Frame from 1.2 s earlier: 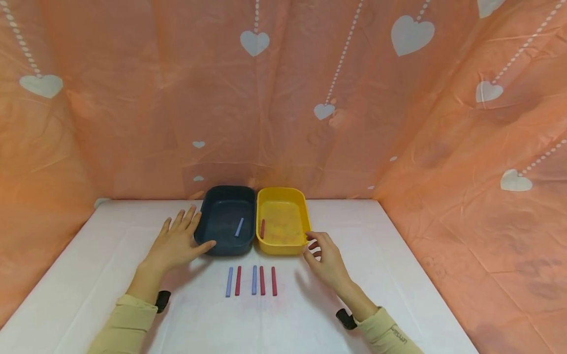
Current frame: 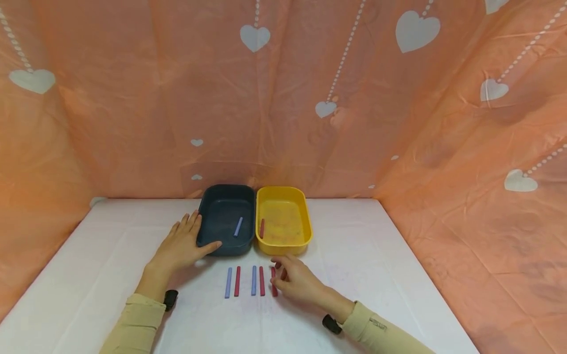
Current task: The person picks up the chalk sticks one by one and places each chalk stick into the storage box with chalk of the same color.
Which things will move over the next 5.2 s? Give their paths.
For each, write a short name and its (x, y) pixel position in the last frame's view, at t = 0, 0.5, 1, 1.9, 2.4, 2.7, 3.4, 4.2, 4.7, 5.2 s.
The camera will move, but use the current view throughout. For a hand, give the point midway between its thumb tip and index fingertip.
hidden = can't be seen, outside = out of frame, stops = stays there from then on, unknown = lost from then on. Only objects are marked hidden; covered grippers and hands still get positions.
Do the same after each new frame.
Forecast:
red chalk stick: (274, 281) (273, 281) (273, 281) (272, 281) (271, 279) (270, 272) (272, 246) (272, 226) stops
right hand: (268, 271) (267, 276) (267, 278) (264, 277) (264, 276) (263, 268) (267, 242) (268, 221) (265, 219) (266, 216)

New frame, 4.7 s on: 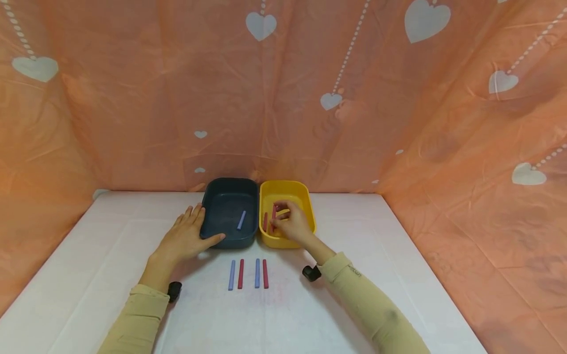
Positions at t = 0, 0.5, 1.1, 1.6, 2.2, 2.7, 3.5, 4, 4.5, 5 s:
right hand: (269, 213) (269, 210) (267, 215) (267, 218) (267, 218) (269, 212) (272, 223) (268, 248) (262, 262) (258, 269)

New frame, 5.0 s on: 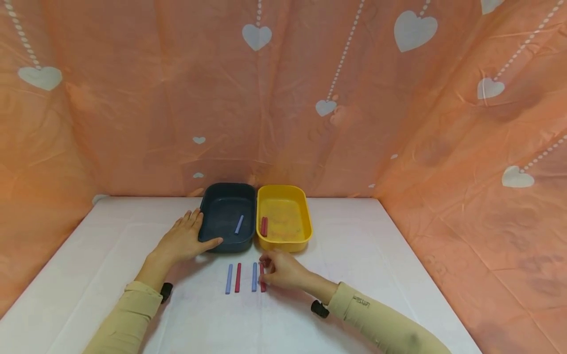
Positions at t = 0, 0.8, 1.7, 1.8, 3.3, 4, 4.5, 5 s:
red chalk stick: (262, 276) (262, 277) (261, 277) (261, 277) (273, 225) (272, 218) (272, 220) (271, 226)
right hand: (256, 272) (256, 274) (254, 271) (254, 271) (270, 219) (270, 213) (269, 216) (268, 219)

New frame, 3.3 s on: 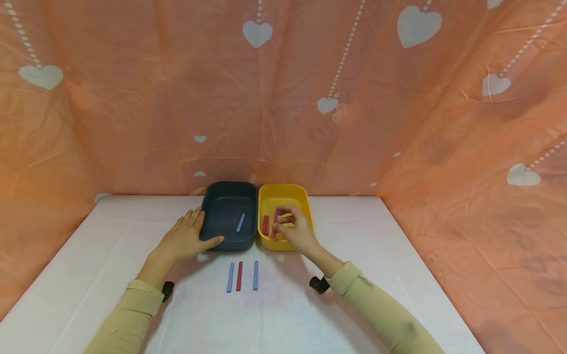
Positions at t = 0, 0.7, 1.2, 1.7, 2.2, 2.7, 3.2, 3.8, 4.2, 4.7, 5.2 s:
right hand: (271, 218) (271, 211) (270, 214) (269, 218) (268, 221) (269, 219) (271, 213) (263, 229) (257, 252) (251, 267) (249, 272)

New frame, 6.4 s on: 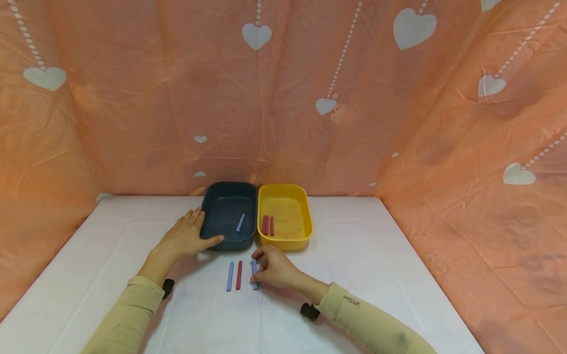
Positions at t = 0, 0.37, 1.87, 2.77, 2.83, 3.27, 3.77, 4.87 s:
blue chalk stick: (255, 274) (254, 274) (246, 230) (224, 217) (223, 216) (220, 215) (216, 220) (209, 222)
right hand: (248, 270) (247, 269) (242, 224) (220, 210) (220, 209) (217, 209) (213, 214) (209, 215)

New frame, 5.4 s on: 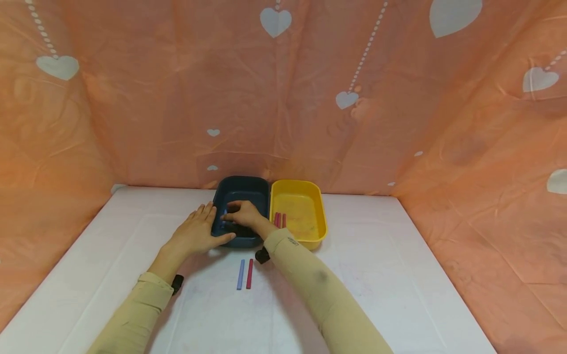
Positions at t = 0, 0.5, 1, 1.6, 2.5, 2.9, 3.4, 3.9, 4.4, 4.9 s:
right hand: (220, 211) (223, 209) (228, 211) (240, 224) (249, 265) (245, 268) stops

